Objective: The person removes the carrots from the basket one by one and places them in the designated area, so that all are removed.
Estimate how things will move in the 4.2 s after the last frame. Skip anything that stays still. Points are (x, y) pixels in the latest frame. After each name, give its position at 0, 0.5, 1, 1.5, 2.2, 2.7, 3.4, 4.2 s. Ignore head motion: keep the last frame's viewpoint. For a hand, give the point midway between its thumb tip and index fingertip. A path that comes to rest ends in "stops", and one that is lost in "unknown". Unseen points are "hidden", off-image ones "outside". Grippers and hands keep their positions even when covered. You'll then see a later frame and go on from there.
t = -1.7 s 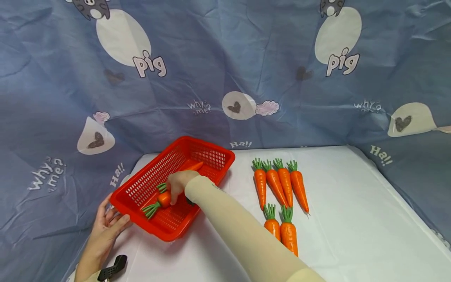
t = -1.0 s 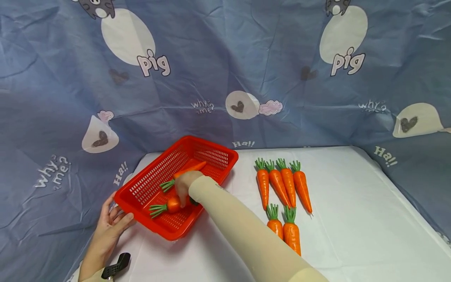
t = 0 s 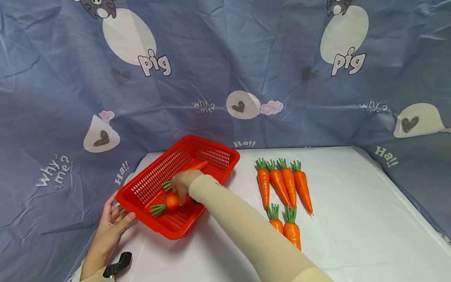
orange toy carrot with green top: (181, 201) (181, 196) (184, 192) (185, 189) (189, 187) (196, 186) (207, 189) (230, 187)
right hand: (174, 199) (174, 196) (175, 192) (177, 189) (181, 186) (187, 185) (199, 185) (221, 182)

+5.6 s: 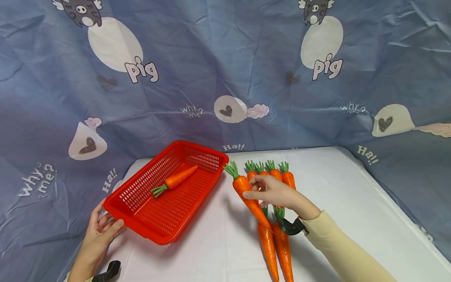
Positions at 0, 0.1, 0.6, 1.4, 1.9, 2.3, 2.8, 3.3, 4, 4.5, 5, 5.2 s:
orange toy carrot with green top: (250, 199) (251, 200) (263, 204) (276, 216) (286, 224) (292, 229) (303, 238) (308, 247) (307, 251) (305, 250) (301, 249) (298, 247)
right hand: (242, 193) (244, 193) (256, 196) (269, 208) (277, 215) (284, 220) (294, 228) (300, 236) (299, 242) (296, 240) (293, 239) (291, 237)

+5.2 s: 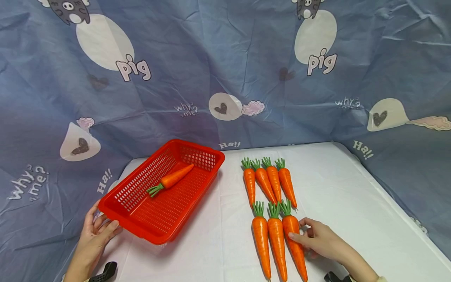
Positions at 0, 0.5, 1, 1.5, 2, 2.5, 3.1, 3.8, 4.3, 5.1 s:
orange toy carrot with green top: (295, 243) (293, 241) (285, 234) stops
right hand: (288, 233) (288, 230) (288, 228) (289, 224) (290, 214) (278, 203) (252, 194) (218, 179) (198, 171) (180, 173)

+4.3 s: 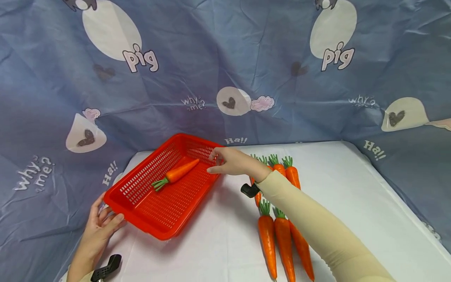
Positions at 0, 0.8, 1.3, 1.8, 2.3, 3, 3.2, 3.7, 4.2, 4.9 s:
orange toy carrot with green top: (180, 171) (180, 171) (180, 171) (180, 171) (180, 170) (181, 170) (181, 170) (181, 175) (179, 188) (177, 191)
right hand: (205, 167) (186, 169) (176, 172) (171, 171) (164, 172) (162, 177) (162, 179) (160, 182) (164, 189) (165, 191)

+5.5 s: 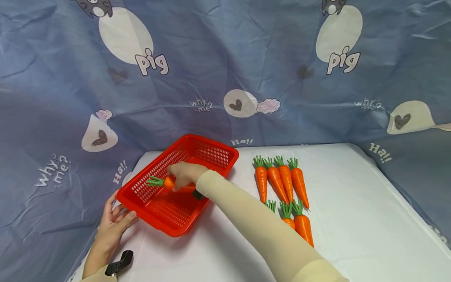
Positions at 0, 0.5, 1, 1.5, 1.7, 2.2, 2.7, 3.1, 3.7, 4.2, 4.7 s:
orange toy carrot with green top: (180, 184) (180, 178) (181, 172) (181, 171) (184, 172) (195, 173) (206, 174) (220, 175) (238, 175) (250, 182) (262, 184)
right hand: (166, 184) (164, 177) (166, 169) (166, 166) (168, 165) (180, 165) (194, 164) (207, 164) (228, 162) (241, 168) (253, 168)

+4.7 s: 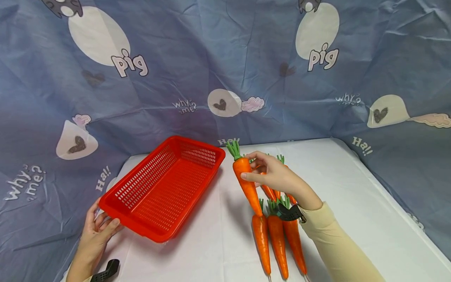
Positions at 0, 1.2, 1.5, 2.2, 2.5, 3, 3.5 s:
orange toy carrot with green top: (247, 183) (280, 191) (291, 196) (312, 216) (317, 227) (317, 239) (312, 241)
right hand: (238, 168) (271, 176) (282, 181) (302, 198) (307, 209) (307, 220) (303, 223)

